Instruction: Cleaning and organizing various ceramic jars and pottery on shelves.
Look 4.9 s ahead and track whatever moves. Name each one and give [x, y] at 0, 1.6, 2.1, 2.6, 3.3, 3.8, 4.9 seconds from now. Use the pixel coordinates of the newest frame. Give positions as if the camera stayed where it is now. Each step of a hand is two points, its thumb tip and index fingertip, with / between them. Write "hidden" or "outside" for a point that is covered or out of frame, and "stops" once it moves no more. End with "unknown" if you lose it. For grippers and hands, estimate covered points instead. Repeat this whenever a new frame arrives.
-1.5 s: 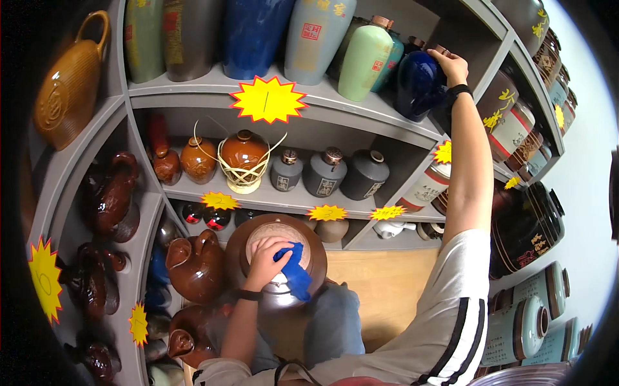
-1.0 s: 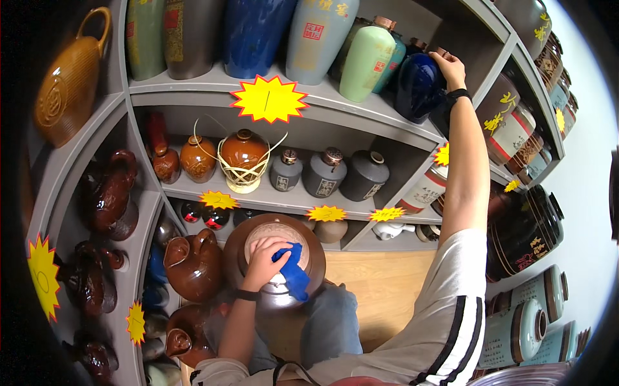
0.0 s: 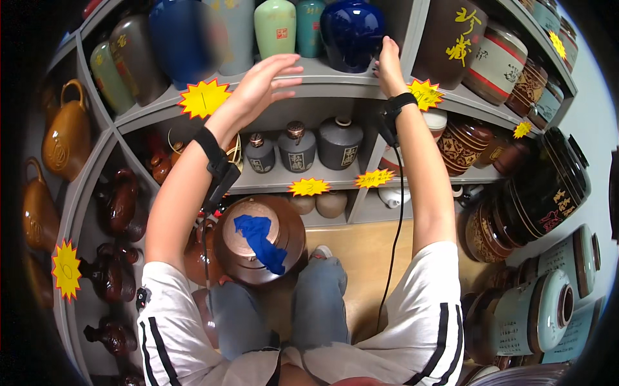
dark blue ceramic jar with copper cap: [352, 33] [352, 33] [354, 32] [354, 33] [246, 159] [230, 214] [227, 209]
right hand: [385, 36]/[387, 38] [395, 19]/[393, 21] [387, 25]/[387, 33] [389, 26]/[384, 28] [262, 137]/[261, 110] [241, 228]/[255, 202] [265, 233]/[262, 212]

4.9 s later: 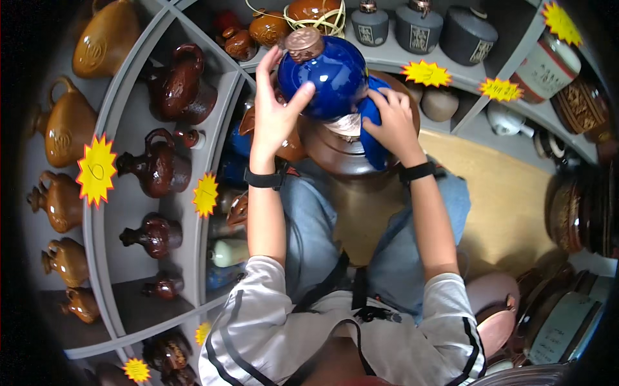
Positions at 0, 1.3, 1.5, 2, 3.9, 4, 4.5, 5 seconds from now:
dark blue ceramic jar with copper cap: [324, 77] [335, 75] [333, 79] [339, 82] [346, 78] [345, 80] [344, 80] [332, 88]
blue cleaning cloth: [373, 120] [402, 99] [403, 90] [352, 65] [360, 162] [365, 156] [407, 106] [324, 98]
left hand: [313, 83]/[274, 48] [334, 36]/[325, 24] [333, 32]/[326, 27] [334, 21]/[338, 18] [341, 19]/[338, 17] [340, 21]/[336, 18] [339, 19]/[337, 17] [330, 7]/[331, 12]
right hand: [369, 117]/[370, 91] [417, 76]/[421, 60] [410, 76]/[424, 47] [382, 67]/[371, 43] [367, 147]/[356, 135] [376, 139]/[367, 128] [445, 87]/[426, 65] [349, 108]/[327, 79]

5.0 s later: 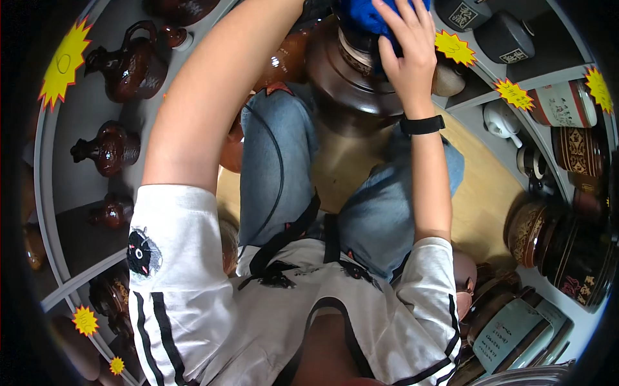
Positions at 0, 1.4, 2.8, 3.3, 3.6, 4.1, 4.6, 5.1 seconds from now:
dark blue ceramic jar with copper cap: [366, 17] [385, 8] [406, 2] [401, 7] [406, 4] [402, 4] [397, 3] [393, 7]
blue cleaning cloth: [379, 15] [374, 55] [373, 40] [418, 24] [375, 53] [415, 36] [413, 67] [425, 10]
right hand: [388, 39]/[382, 2] [382, 71]/[373, 52] [383, 64]/[362, 37] [424, 34]/[423, 2] [383, 75]/[372, 44] [419, 44]/[418, 17] [424, 54]/[425, 44] [427, 16]/outside

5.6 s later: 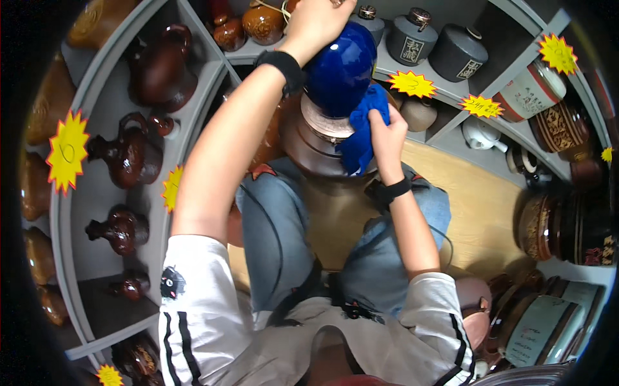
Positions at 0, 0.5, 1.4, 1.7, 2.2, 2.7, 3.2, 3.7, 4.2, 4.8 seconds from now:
dark blue ceramic jar with copper cap: [339, 66] [341, 68] [363, 74] [365, 76] [366, 69] [364, 71] [367, 65] [367, 69] [363, 69] [360, 67]
blue cleaning cloth: [364, 127] [387, 117] [417, 82] [383, 73] [355, 132] [386, 53] [349, 112] [373, 151] [387, 117] [393, 130]
left hand: outside/[333, 9] [361, 38]/[348, 25] [402, 23]/[383, 14] [406, 20]/[388, 12] [405, 17]/[388, 8] [405, 12]/[387, 16] [401, 14]/[384, 15] [402, 16]/[385, 15] [400, 11]/[386, 10] [397, 14]/[378, 14]
right hand: [370, 109]/[368, 103] [391, 106]/[408, 92] [418, 79]/[426, 50] [375, 94]/[374, 62] [358, 145]/[350, 130] [382, 76]/[383, 41] [350, 125]/[340, 110] [370, 131]/[362, 123] [389, 107]/[387, 97] [391, 115]/[387, 105]

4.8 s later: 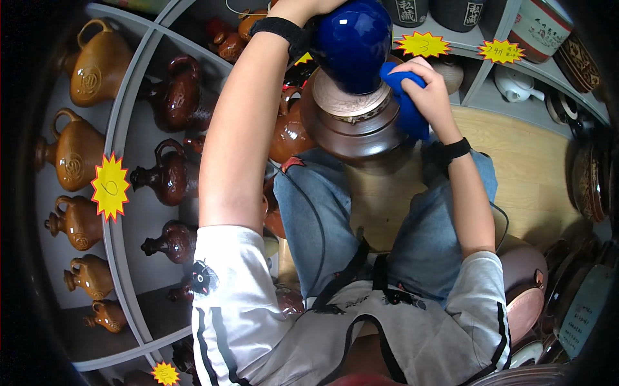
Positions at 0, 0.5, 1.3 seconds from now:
blue cleaning cloth: [406, 96] [406, 96] [384, 114]
right hand: [399, 81]/[392, 73] [402, 73]/[399, 67] [382, 96]/[370, 88]

